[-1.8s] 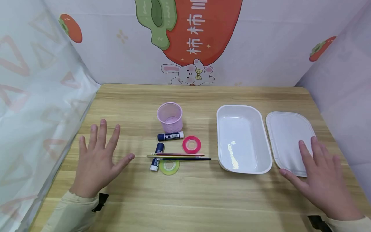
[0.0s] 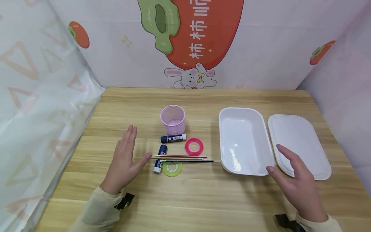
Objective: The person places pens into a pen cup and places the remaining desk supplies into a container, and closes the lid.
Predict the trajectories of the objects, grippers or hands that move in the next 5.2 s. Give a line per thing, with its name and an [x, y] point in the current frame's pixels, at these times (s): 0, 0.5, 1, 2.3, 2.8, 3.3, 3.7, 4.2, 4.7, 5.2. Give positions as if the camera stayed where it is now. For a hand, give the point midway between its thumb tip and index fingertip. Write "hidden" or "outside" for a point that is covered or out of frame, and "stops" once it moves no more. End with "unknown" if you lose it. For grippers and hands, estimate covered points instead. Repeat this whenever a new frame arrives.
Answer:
left hand: [142, 140] [146, 133] [149, 129] [157, 122] [163, 120] [165, 117] stops
right hand: [276, 159] [261, 155] [242, 156] [209, 160] [196, 165] [187, 166] stops

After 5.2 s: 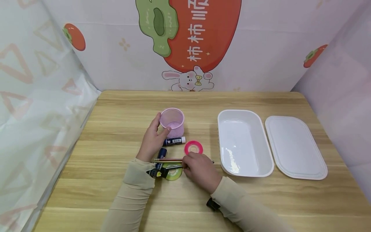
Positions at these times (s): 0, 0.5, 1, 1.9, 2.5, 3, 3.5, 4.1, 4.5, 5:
black pencil: [182, 167] [184, 166] [185, 167] [184, 166] [185, 163] [191, 155] [193, 145] [197, 137] [197, 128] [198, 117]
right hand: [185, 169] [184, 168] [185, 168] [184, 168] [189, 166] [189, 157] [192, 148] [198, 138] [199, 129] [199, 118]

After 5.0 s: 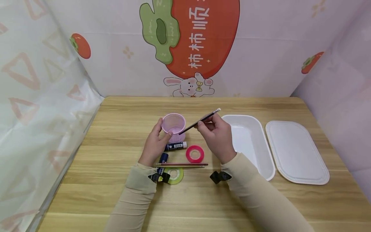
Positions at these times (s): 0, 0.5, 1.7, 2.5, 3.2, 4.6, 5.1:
black pencil: [199, 122] [193, 116] [180, 127] stops
right hand: [200, 122] [194, 117] [186, 126] [186, 134] [182, 152] [177, 163] [178, 162]

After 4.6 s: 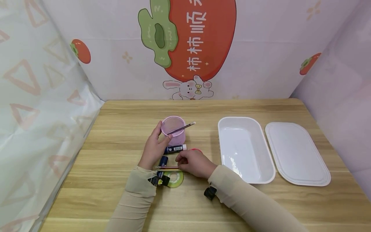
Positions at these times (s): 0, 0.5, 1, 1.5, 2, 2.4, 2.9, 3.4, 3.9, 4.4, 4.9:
red pencil: [180, 167] [181, 166] [186, 162] [188, 161] [191, 155] [191, 145] [194, 137] [193, 130] [190, 126] [188, 124] [185, 126]
right hand: [177, 165] [177, 165] [181, 163] [186, 162] [189, 155] [190, 146] [193, 138] [193, 132] [190, 127] [189, 125] [186, 128]

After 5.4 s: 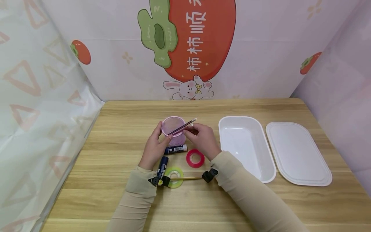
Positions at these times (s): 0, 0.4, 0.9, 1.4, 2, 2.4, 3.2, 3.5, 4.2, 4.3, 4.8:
yellow pencil: [180, 179] [180, 179] [180, 179] [180, 179] [178, 179] [179, 178] [185, 167] [187, 161] [191, 151] [191, 149] [192, 137]
right hand: [184, 132] [184, 138] [180, 152] [176, 168] [176, 177] [177, 181] [185, 171] [187, 164] [189, 154] [189, 152] [191, 140]

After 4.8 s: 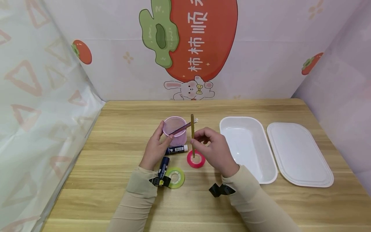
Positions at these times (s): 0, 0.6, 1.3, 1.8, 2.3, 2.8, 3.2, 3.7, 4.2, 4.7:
yellow pencil: [193, 137] [199, 132] [191, 128] [189, 130] [186, 131] stops
right hand: [192, 141] [196, 134] [190, 129] [188, 130] [188, 131] [187, 140] [185, 149] [185, 157] [181, 163] [179, 166]

